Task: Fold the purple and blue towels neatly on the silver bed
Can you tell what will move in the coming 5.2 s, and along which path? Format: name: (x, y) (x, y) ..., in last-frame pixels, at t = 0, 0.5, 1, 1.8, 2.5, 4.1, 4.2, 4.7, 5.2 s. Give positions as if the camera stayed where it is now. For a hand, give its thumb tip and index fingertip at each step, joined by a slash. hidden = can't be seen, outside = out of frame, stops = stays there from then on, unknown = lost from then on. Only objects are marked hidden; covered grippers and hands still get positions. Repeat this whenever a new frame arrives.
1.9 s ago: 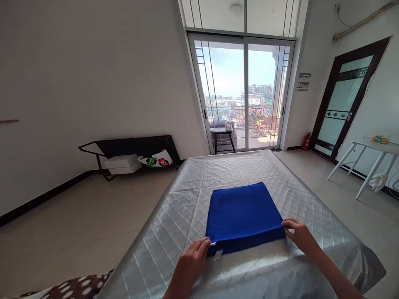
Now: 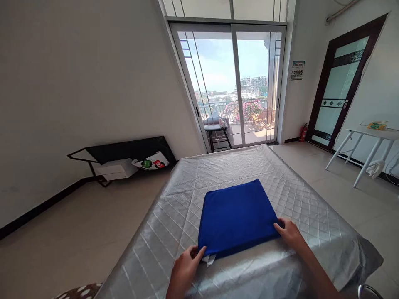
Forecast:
blue towel: (238, 218) (237, 220) (226, 223) (230, 209) (231, 223) stops
left hand: (204, 245)/(201, 249) (192, 248)/(192, 240) (179, 193)/(179, 192) (200, 237)/(200, 235) (192, 264)/(196, 255) (213, 229)/(204, 221) (226, 219)/(220, 210) (226, 210)/(219, 201) (207, 216)/(200, 210)
right hand: (273, 222)/(271, 222) (278, 218)/(275, 219) (267, 179)/(264, 177) (264, 213)/(263, 213) (270, 226)/(268, 222) (251, 205)/(253, 194) (251, 205)/(253, 194) (252, 205)/(252, 195) (246, 191)/(247, 184)

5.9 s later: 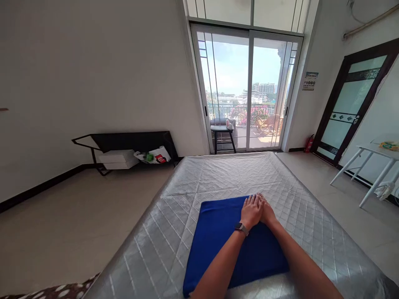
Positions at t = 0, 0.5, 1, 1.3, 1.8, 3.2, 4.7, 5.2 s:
left hand: (262, 205)/(261, 196) (212, 206)/(205, 200) (242, 206)/(241, 199) (235, 205)/(232, 198) (213, 206)/(202, 201) (211, 220)/(199, 213) (215, 254)/(202, 238) (255, 252)/(249, 232)
right hand: (255, 205)/(254, 194) (255, 202)/(255, 193) (255, 203)/(254, 194) (255, 201)/(255, 193) (257, 202)/(258, 193) (259, 226)/(262, 213) (265, 251)/(268, 231) (264, 253)/(266, 233)

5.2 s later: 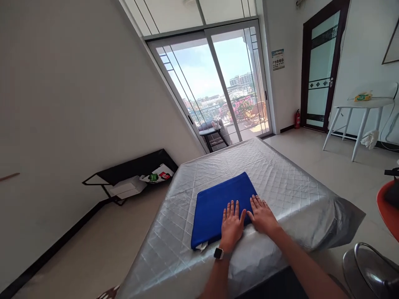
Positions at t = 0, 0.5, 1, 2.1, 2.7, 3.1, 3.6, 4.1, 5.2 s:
left hand: (243, 213)/(238, 202) (204, 243)/(203, 232) (208, 247)/(204, 234) (219, 199)/(214, 193) (210, 204)/(203, 201) (199, 206)/(192, 205) (243, 181)/(242, 177) (206, 191)/(202, 190) (207, 190)/(201, 187)
right hand: (247, 211)/(249, 198) (247, 210)/(249, 197) (248, 208)/(251, 198) (244, 191)/(245, 183) (238, 179)/(240, 173) (239, 179)/(239, 174) (239, 181)/(239, 175) (238, 179)/(239, 174) (241, 184)/(243, 177)

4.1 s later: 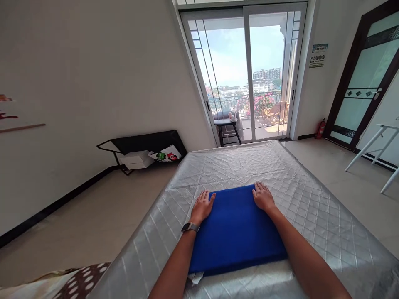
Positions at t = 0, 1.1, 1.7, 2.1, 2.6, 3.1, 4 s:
left hand: (213, 193)/(208, 190) (214, 192)/(208, 187) (246, 202)/(240, 193) (215, 208)/(206, 201) (217, 207)/(206, 200) (250, 211)/(242, 199) (209, 230)/(200, 217)
right hand: (253, 189)/(254, 182) (256, 196)/(258, 187) (256, 197)/(258, 187) (258, 197)/(260, 186) (263, 215)/(263, 201) (262, 216)/(261, 203) (264, 230)/(265, 214)

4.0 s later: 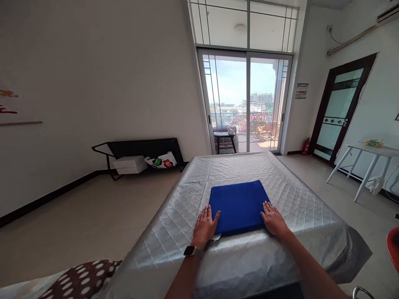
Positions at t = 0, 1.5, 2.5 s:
left hand: (219, 212)/(209, 205) (252, 221)/(249, 208) (209, 231)/(210, 227)
right hand: (262, 211)/(262, 201) (260, 216)/(262, 204) (276, 220)/(270, 215)

